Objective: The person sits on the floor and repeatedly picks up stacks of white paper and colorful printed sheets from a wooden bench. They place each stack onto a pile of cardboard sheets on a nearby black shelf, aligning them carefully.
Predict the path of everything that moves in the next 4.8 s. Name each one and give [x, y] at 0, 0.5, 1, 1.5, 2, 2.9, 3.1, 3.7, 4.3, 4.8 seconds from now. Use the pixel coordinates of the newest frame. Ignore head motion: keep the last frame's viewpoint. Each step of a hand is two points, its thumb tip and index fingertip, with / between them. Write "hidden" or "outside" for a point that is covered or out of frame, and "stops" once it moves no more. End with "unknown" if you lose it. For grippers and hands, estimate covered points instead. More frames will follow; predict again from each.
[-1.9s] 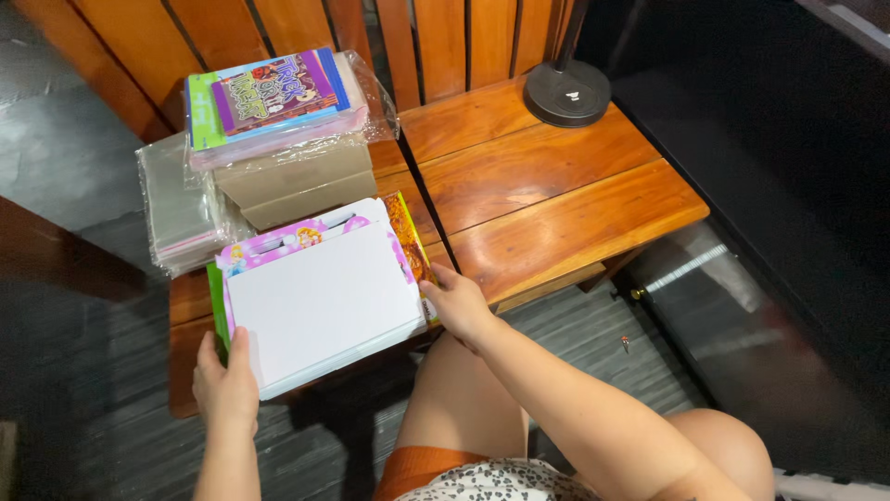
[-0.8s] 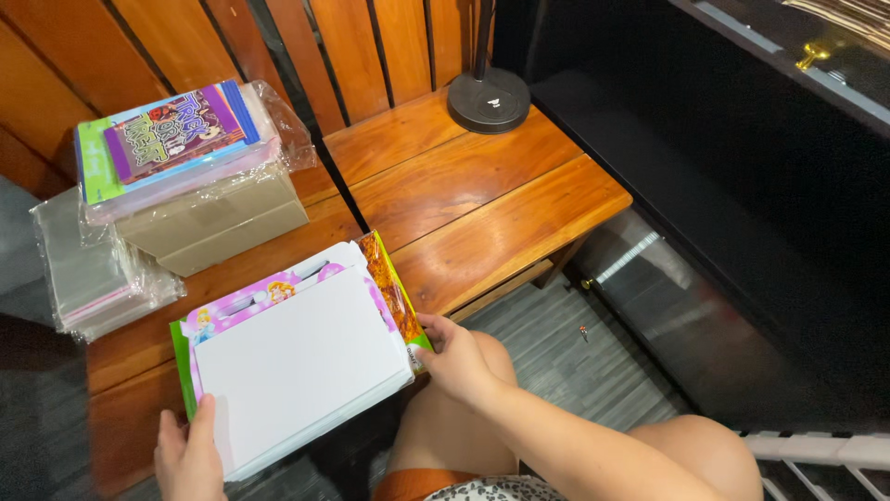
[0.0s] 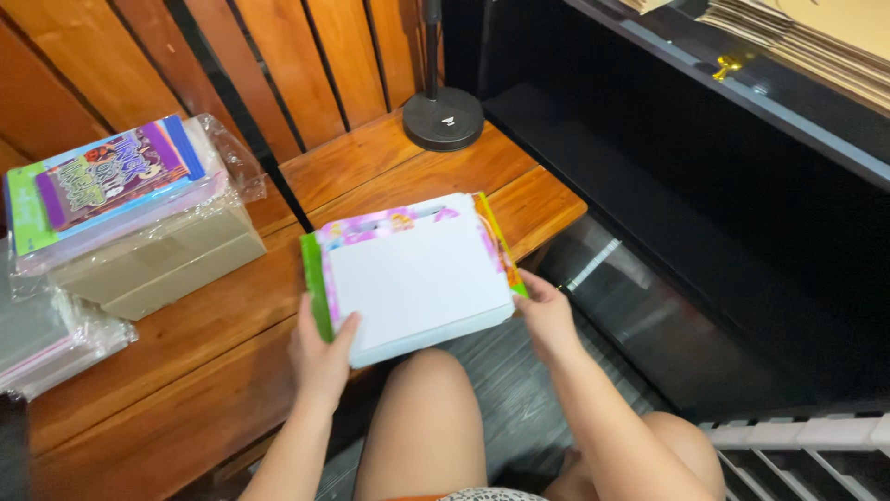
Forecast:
stack of colorful printed sheets: [413, 278] [480, 217] [471, 212] [473, 213] [484, 218] stops
white sheet: [419, 283] [481, 221] [473, 212] stops
left hand: [354, 314]/[304, 296] [435, 239]/[385, 211] [387, 214]/[373, 209] [382, 232]/[382, 219] [390, 230]/[389, 218] [387, 243]/[386, 226] [385, 251]/[386, 232] [384, 253]/[385, 235] [371, 237]/[366, 224] [434, 252]/[410, 222]
right hand: [507, 300]/[512, 268] [556, 257]/[567, 236] [551, 253]/[564, 233] [549, 273]/[551, 245] [622, 373]/[617, 353] [655, 382]/[647, 385] [654, 380]/[647, 385] [647, 379]/[642, 380] [589, 292]/[591, 278] [530, 256]/[550, 223]

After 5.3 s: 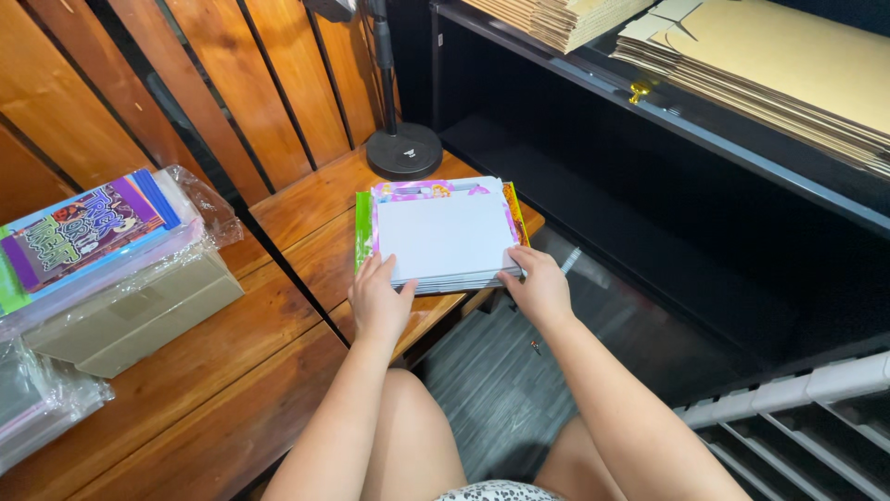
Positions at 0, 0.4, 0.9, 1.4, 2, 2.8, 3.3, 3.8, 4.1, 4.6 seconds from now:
white sheet: [445, 238] [446, 238] [480, 200] [741, 18] [837, 25] [810, 63] stops
left hand: [414, 283]/[392, 257] [415, 275]/[392, 256] [435, 247]/[406, 220] [631, 78]/[613, 58] [709, 29]/[724, 18] [695, 58]/[700, 55] [693, 62]/[695, 62] [689, 63]/[691, 64] [690, 82]/[702, 57] [484, 158]/[473, 128]
right hand: [502, 276]/[510, 252] [507, 271]/[513, 253] [558, 240]/[570, 223] [832, 129]/[863, 117] outside [882, 133]/outside [881, 143]/[887, 138] [877, 144]/[886, 141] [889, 146]/[888, 143] [664, 168]/[668, 159]

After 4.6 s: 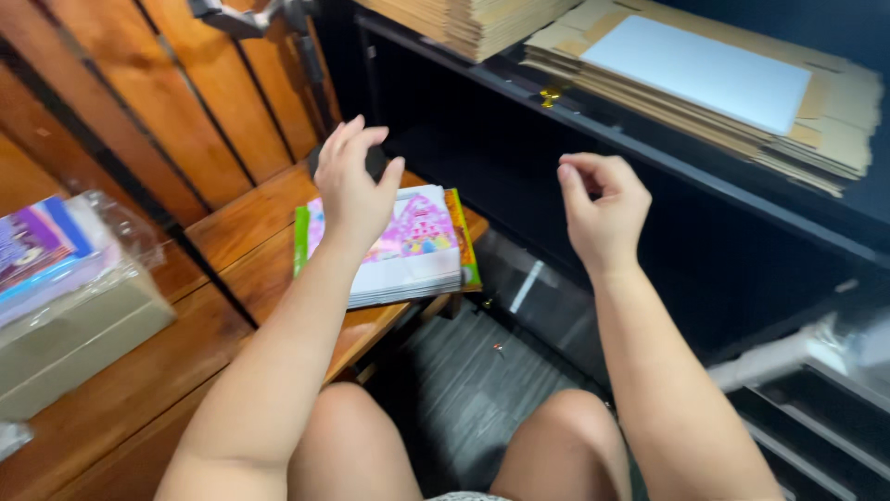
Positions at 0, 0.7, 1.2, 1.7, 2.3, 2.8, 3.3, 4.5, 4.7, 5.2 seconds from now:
flat pink princess gift box: [388, 242] [375, 240] [375, 239] [373, 238] [368, 216] [466, 82] outside [708, 52] stops
left hand: [399, 163]/[383, 134] [316, 283]/[300, 268] [320, 278]/[307, 264] [316, 273]/[303, 258] [308, 267]/[293, 249] [383, 187]/[343, 124] [569, 52]/[603, 14] [600, 61]/[598, 46] [602, 64]/[603, 52] [600, 65]/[600, 62]
right hand: [564, 166]/[564, 158] [448, 270]/[465, 247] [447, 265]/[463, 247] [446, 260]/[455, 241] [454, 251]/[463, 225] [586, 170]/[607, 134] [813, 92]/[840, 68] [766, 114]/[786, 100] [770, 119]/[787, 104] [769, 122]/[780, 114]

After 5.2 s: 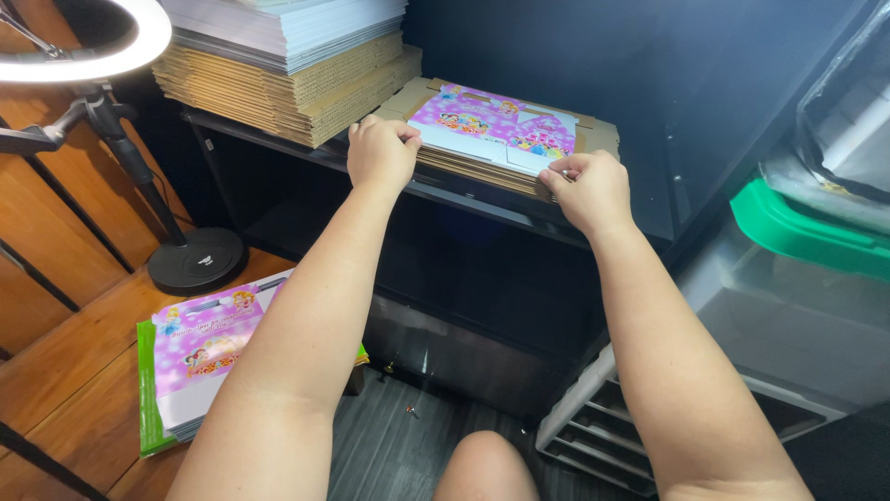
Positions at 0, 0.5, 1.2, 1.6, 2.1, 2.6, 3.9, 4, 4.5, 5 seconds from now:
flat pink princess gift box: [224, 345] [224, 345] [224, 345] [224, 345] [194, 360] [187, 363] [181, 360] [181, 358] [179, 352] [179, 347]
left hand: [416, 142]/[415, 139] [402, 146]/[392, 123] [174, 406]/[167, 397] [169, 409]/[143, 403] [195, 401]/[154, 391] [193, 402]/[152, 390] [185, 390]/[151, 367] [176, 388]/[147, 366] [175, 394]/[142, 376] [174, 397]/[140, 376]
right hand: [548, 172]/[554, 165] [551, 161]/[561, 147] [390, 291]/[388, 284] [333, 347]/[347, 321] [316, 358]/[338, 321] [315, 360]/[337, 321] [317, 357]/[337, 323] [316, 358]/[337, 321] [313, 354]/[337, 322] [331, 334]/[341, 308]

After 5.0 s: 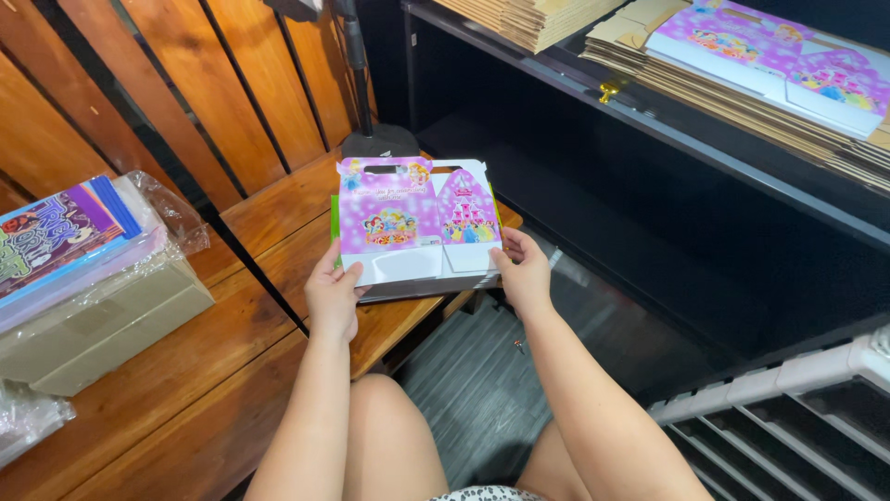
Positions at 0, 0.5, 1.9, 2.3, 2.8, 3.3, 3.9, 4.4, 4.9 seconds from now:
flat pink princess gift box: [420, 220] [460, 184] [777, 40] [769, 52] [766, 55] [773, 54] [775, 55] [777, 57] [776, 64]
left hand: [359, 266]/[337, 241] [375, 237]/[350, 216] [685, 55]/[665, 16] [683, 62]/[662, 30] [680, 66]/[657, 37] [680, 67]/[660, 36] [676, 68]/[660, 39] [681, 68]/[665, 41] [670, 61]/[652, 31]
right hand: [492, 251]/[505, 229] [548, 230]/[552, 207] [869, 89]/[886, 74] [870, 104]/[876, 92] [844, 112]/[875, 100] [865, 103]/[883, 97] [828, 135]/[884, 109] [819, 137]/[874, 114] [845, 121]/outside

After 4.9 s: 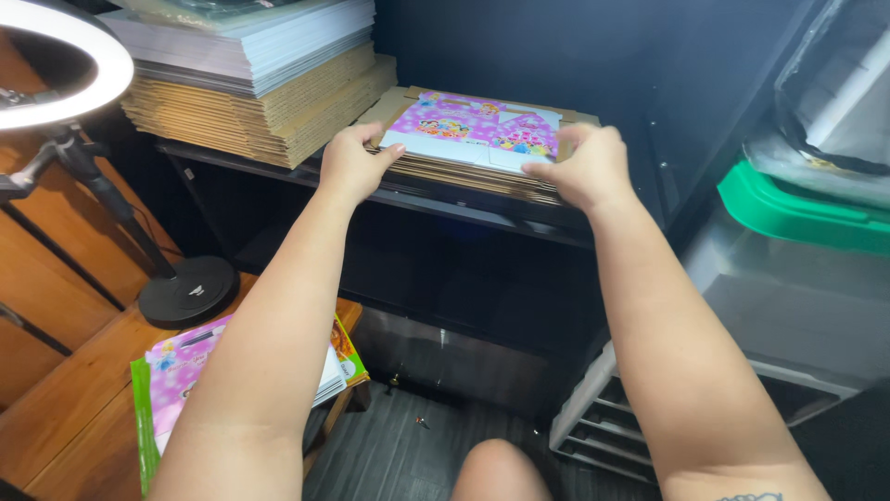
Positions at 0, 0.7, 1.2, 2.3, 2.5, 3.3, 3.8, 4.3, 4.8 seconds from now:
flat pink princess gift box: [181, 374] [181, 374] [181, 374] [160, 411] [159, 411] [148, 410] [141, 396] [81, 388] [286, 183]
left hand: [401, 149]/[382, 128] [176, 397]/[137, 391] [199, 444]/[155, 437] [191, 444]/[155, 432] [188, 446]/[152, 432] [179, 428]/[148, 417] [167, 433]/[131, 420] [145, 429]/[96, 412] [227, 250]/[174, 210]
right hand: [527, 167]/[559, 136] [370, 288]/[372, 270] [299, 388]/[296, 360] [288, 398]/[291, 373] [287, 397]/[290, 373] [289, 396]/[292, 372] [317, 348]/[325, 325] [322, 330]/[320, 291] [448, 208]/[453, 162]

